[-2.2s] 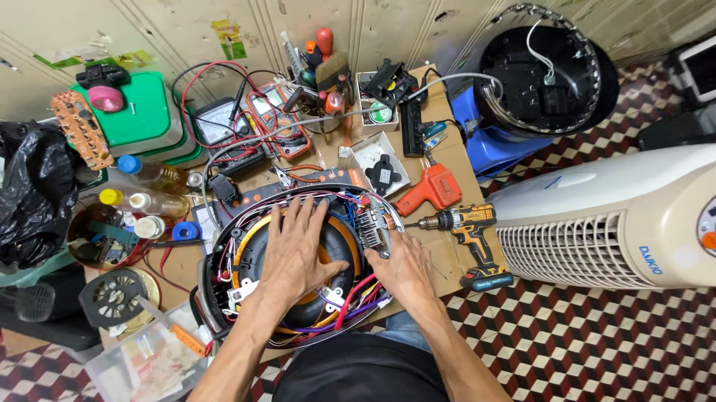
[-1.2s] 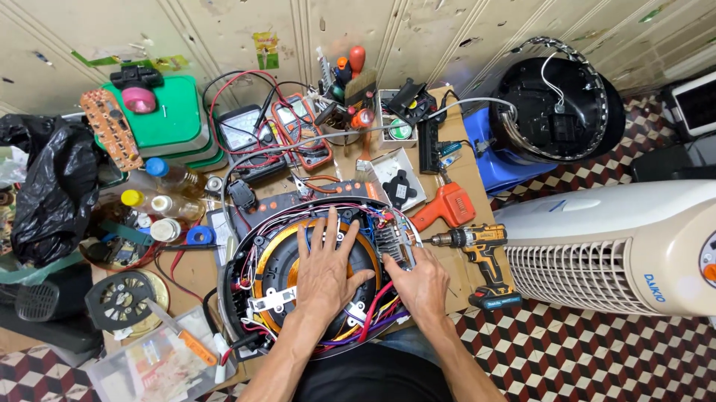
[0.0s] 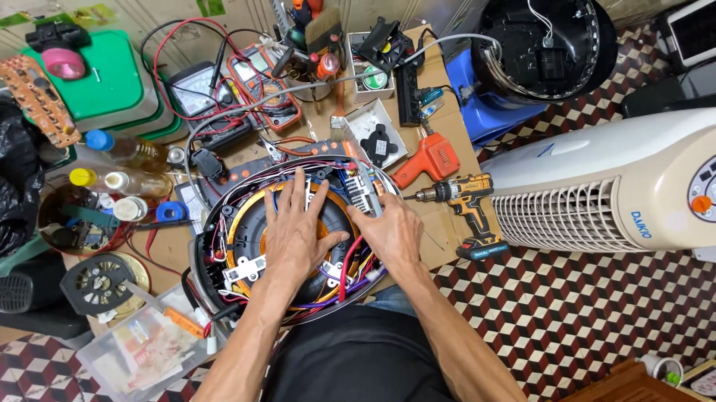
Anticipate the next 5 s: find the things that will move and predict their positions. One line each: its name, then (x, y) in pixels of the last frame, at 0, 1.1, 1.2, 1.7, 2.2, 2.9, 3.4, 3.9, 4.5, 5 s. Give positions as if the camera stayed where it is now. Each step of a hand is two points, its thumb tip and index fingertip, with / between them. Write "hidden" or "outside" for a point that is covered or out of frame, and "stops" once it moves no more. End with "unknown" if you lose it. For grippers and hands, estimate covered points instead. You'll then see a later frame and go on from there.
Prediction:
gray circuit board assembly with green and white control panel: (367, 194) (376, 216) (371, 217) (384, 216) (372, 225) (406, 221) (401, 226) (404, 232) (404, 238) (410, 239)
left hand: (347, 240)/(325, 180) (362, 217)/(341, 216) (366, 212)/(346, 214) (345, 223)/(345, 224) (324, 220)/(331, 215) (359, 194)/(369, 198) (350, 205)/(365, 212) (354, 217)/(359, 209) (363, 237)/(356, 217) (378, 240)/(369, 211)
right hand: (352, 210)/(379, 204) (356, 243)/(380, 231) (355, 246)/(376, 232) (350, 267)/(374, 232) (450, 199)/(410, 199) (479, 200)/(438, 195) (481, 195)/(436, 194) (484, 203)/(440, 196) (471, 197)/(437, 195) (465, 202)/(437, 200)

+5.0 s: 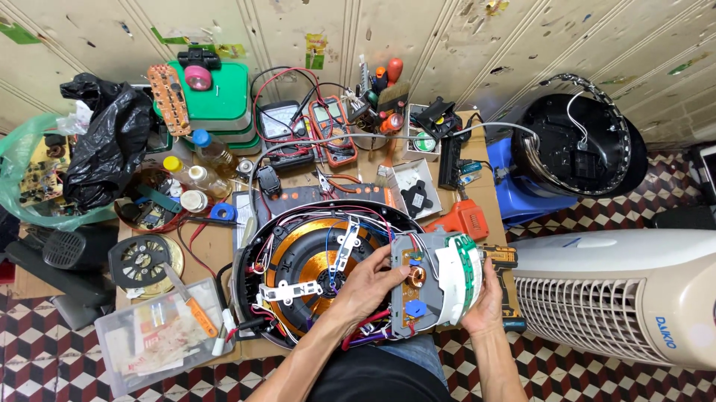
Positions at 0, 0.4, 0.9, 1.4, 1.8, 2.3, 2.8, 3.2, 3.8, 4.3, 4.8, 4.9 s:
gray circuit board assembly with green and white control panel: (434, 281) (431, 276) (427, 267) (430, 263) (422, 264) (422, 262) (427, 256) (426, 255) (421, 252) stops
left hand: (408, 269)/(402, 246) (406, 263)/(401, 241) (404, 259)/(390, 235) (409, 265)/(383, 230) (393, 276)/(378, 241) (389, 255)/(387, 235) (393, 232)/(391, 220) (388, 225)/(393, 220) (384, 226)/(385, 218) stops
right hand: (489, 260)/(463, 254) (485, 252)/(457, 249) (474, 242)/(454, 237) (473, 237)/(451, 235) (476, 231)/(456, 226) (480, 237)/(457, 231) (487, 253)/(459, 248) (490, 258)/(463, 251) (472, 314)/(457, 307) (397, 323)/(390, 314) stops

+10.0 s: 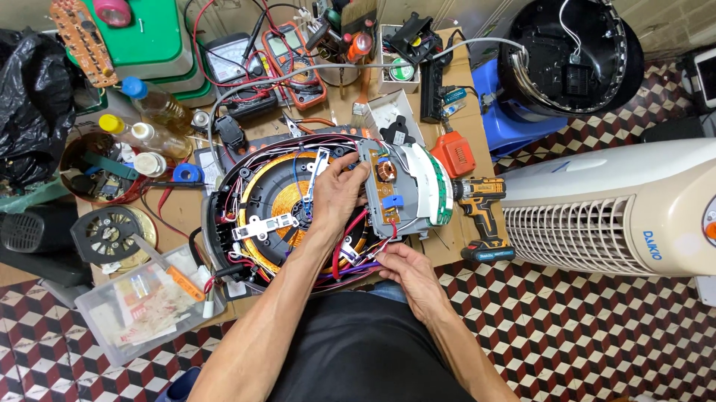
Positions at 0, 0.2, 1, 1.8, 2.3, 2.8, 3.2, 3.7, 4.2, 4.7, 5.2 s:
gray circuit board assembly with green and white control panel: (405, 189) (404, 187) (404, 187) (404, 183) (401, 182) (388, 189) (394, 186) (385, 187) (388, 178) (391, 187) (387, 192)
left hand: (366, 165)/(361, 156) (367, 165)/(362, 155) (367, 165)/(361, 156) (365, 164)/(358, 154) (348, 168)/(344, 157) (327, 184)/(327, 170) (324, 182)/(327, 165) (327, 200)/(313, 189) (422, 248)/(351, 199) (417, 224)/(364, 208) (403, 215)/(369, 205)
right hand: (381, 255)/(378, 253) (379, 255)/(378, 254) (384, 254)/(384, 248) (442, 216)/(424, 228) (461, 184)/(443, 175) (459, 184)/(440, 173) (448, 201)/(445, 187) (430, 222)/(432, 187) (445, 241)/(421, 188) (444, 263)/(422, 199) (444, 237)/(441, 239)

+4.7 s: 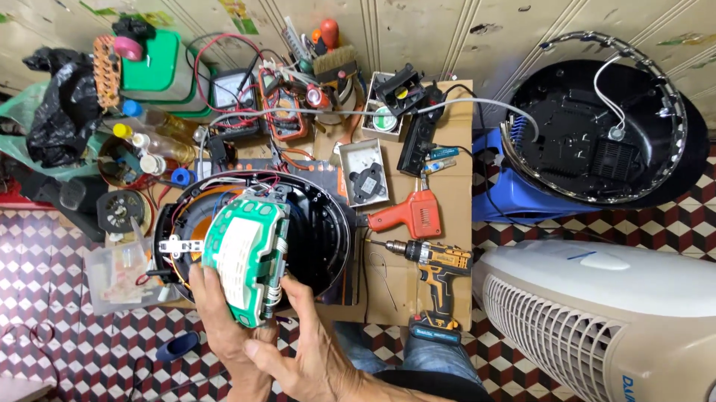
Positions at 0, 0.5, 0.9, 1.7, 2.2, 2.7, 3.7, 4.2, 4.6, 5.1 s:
gray circuit board assembly with green and white control panel: (246, 258) (253, 259) (257, 255) (261, 256) (258, 256) (257, 253) (252, 261) (253, 264) (271, 268) (278, 273)
left hand: (267, 298)/(207, 272) (270, 283)/(210, 271) (281, 279)/(214, 268) (286, 281)/(215, 271) (272, 284)/(208, 270) (273, 282)/(206, 269) (269, 291)/(203, 276) (274, 289)/(204, 280) (285, 300)/(218, 284) (296, 344)/(229, 301)
right hand: (255, 349)/(283, 275) (381, 304)/(380, 304) (377, 291)/(376, 282) (324, 293)/(324, 290) (309, 292)/(311, 284) (314, 285)/(316, 282) (411, 245)/(408, 244) (409, 258)/(399, 265) (325, 258)/(300, 249) (322, 263)/(307, 253)

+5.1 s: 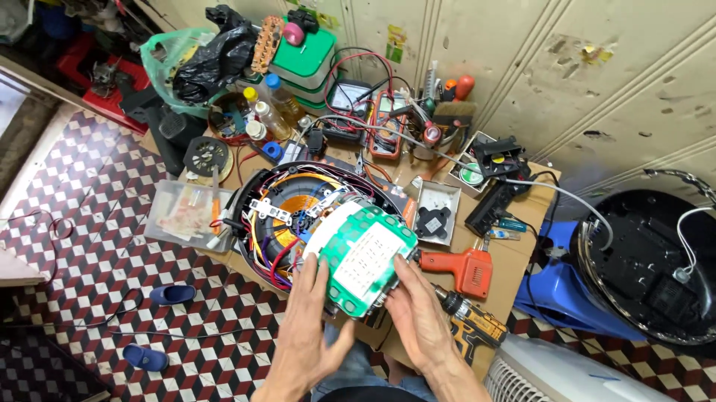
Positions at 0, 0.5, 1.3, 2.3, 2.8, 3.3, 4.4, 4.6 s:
gray circuit board assembly with green and white control panel: (360, 256) (354, 257) (371, 266) (363, 258) (374, 267) (382, 267) (390, 276) (392, 273)
left hand: (350, 322)/(319, 261) (291, 232)/(296, 229) (321, 256)/(322, 245) (310, 267)/(314, 254) (318, 262)/(326, 253) (330, 259)/(337, 250) (307, 183)/(303, 181) (309, 183)/(303, 185)
right hand: (404, 262)/(385, 249) (403, 265)/(393, 255) (440, 264)/(416, 254) (422, 238)/(406, 238) (437, 257)/(418, 250) (440, 265)/(419, 259) (444, 260)/(429, 256) (443, 257)/(429, 253)

